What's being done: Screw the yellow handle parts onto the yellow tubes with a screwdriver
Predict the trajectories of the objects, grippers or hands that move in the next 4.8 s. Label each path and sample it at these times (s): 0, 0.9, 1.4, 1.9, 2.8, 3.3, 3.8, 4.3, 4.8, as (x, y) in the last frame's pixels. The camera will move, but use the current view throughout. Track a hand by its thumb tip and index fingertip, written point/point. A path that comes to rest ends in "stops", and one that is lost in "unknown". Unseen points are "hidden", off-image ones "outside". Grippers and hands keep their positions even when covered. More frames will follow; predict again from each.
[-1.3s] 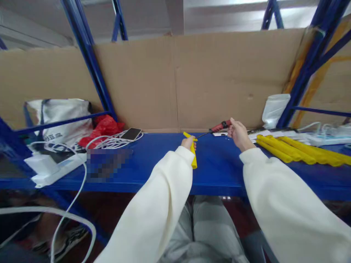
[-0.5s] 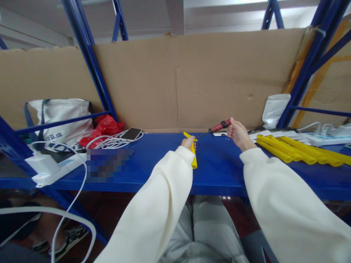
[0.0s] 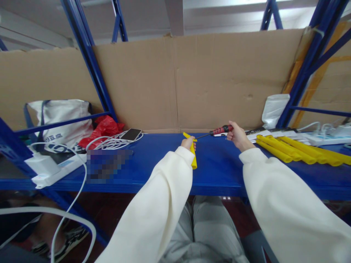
yellow T-shaped scraper handle: (193, 150) (193, 150) (195, 147) (195, 148) (197, 147) (201, 146) stops
red and black screwdriver: (218, 131) (217, 136) (202, 148) (205, 147) stops
small silver blade: hidden hidden hidden hidden (219, 136) (208, 133) stops
left hand: (194, 137)/(196, 139) (196, 138)/(198, 138) (198, 142)/(197, 131) (199, 145)/(201, 136) (201, 144)/(203, 135) (205, 146)/(209, 137) (206, 145)/(209, 136) (207, 146)/(209, 136) (208, 147)/(211, 138)
right hand: (226, 118)/(232, 127) (222, 125)/(229, 130) (208, 146)/(214, 146) (224, 141)/(223, 136) (215, 137)/(218, 140) (209, 137)/(211, 139) (209, 136)/(211, 136) (210, 137)/(213, 134) (213, 138)/(214, 134)

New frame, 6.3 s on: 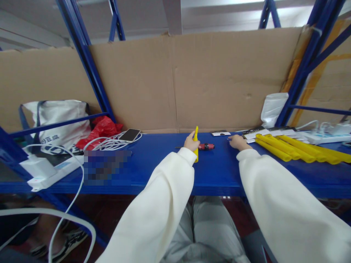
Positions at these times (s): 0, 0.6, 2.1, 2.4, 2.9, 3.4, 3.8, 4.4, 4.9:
red and black screwdriver: (202, 147) (202, 147) (202, 147) (202, 147) (202, 147) (206, 137) (218, 128) stops
left hand: (199, 144)/(195, 131) (201, 143)/(197, 134) (209, 147)/(208, 134) (209, 147)/(210, 132) (202, 140)/(196, 131) (199, 139)/(191, 131) (199, 142)/(193, 135) stops
right hand: (229, 142)/(225, 139) (229, 142)/(225, 142) (206, 135)/(212, 132) (207, 132)/(210, 132) (205, 142)/(209, 144) (208, 130)/(213, 134) (227, 115)/(226, 122) (227, 114)/(228, 123) (227, 115)/(229, 123)

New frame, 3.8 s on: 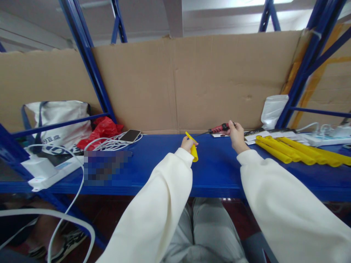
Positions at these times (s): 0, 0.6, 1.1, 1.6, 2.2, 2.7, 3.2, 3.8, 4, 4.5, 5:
right hand: (227, 117)/(226, 123) (227, 115)/(229, 124) (227, 117)/(229, 125) (229, 121)/(230, 126) (230, 117)/(231, 123) (230, 117)/(235, 125) (230, 116)/(233, 124) stops

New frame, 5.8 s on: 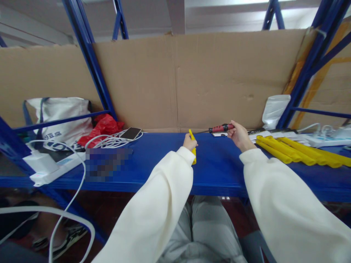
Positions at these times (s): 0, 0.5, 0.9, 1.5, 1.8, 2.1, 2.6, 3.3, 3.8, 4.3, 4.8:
yellow T-shaped scraper handle: (194, 148) (194, 148) (194, 148) (194, 148) (194, 148) (194, 148) (195, 148) (194, 147) (193, 146) (192, 141) (190, 140)
red and black screwdriver: (218, 129) (217, 128) (217, 128) (218, 130) (217, 127) (217, 127) (221, 128) (224, 137) (224, 143) stops
left hand: (197, 144)/(192, 135) (196, 144)/(192, 135) (196, 145)/(192, 135) (196, 144)/(192, 135) (196, 145)/(192, 135) (196, 144)/(191, 135) (198, 145)/(193, 134) (197, 142)/(192, 132) (193, 143)/(187, 135) (200, 151)/(203, 146) (200, 151)/(203, 146)
right hand: (228, 117)/(233, 125) (229, 116)/(232, 126) (229, 116)/(231, 125) (227, 119)/(232, 127) (229, 115)/(232, 126) (228, 115)/(234, 127) (230, 118)/(237, 126) (231, 129)/(233, 131) (236, 138)/(238, 139) (225, 138)/(224, 140) (225, 138)/(224, 139)

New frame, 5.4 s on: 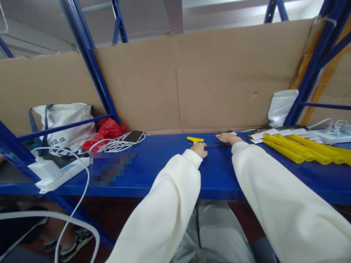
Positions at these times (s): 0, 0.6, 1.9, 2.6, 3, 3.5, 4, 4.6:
black and white packaging card: (226, 134) (220, 141) (217, 132) (203, 129) (205, 131) (210, 131) stops
left hand: (205, 152)/(207, 147) (205, 152)/(208, 148) (205, 142)/(204, 138) (195, 135)/(194, 134) unknown
right hand: (215, 135)/(219, 137) (219, 140)/(217, 138) (221, 128)/(227, 130) (209, 130)/(214, 133) (208, 129)/(217, 134) (213, 125)/(220, 130) stops

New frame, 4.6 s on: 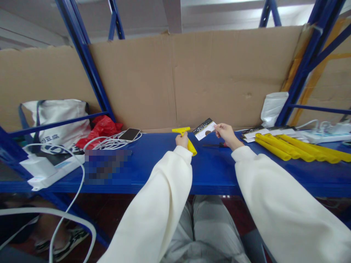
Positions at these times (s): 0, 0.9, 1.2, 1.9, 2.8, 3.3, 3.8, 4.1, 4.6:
yellow T-shaped scraper handle: (188, 142) (182, 136) (186, 136) hidden (206, 144) (208, 146) (213, 146) (220, 140) (268, 128)
black and white packaging card: (205, 129) (206, 128) (199, 136) (197, 132) (196, 129) (192, 134) (203, 128) (217, 121) (267, 120)
left hand: (187, 131)/(186, 135) (175, 132)/(177, 132) (181, 130)/(183, 131) unknown
right hand: (209, 122)/(215, 129) (211, 121)/(219, 128) (205, 127)/(213, 133) (203, 130)/(208, 134) (202, 133)/(205, 129) (197, 143)/(199, 135) (202, 139)/(199, 136) (213, 135)/(211, 128) (262, 132)/(262, 128)

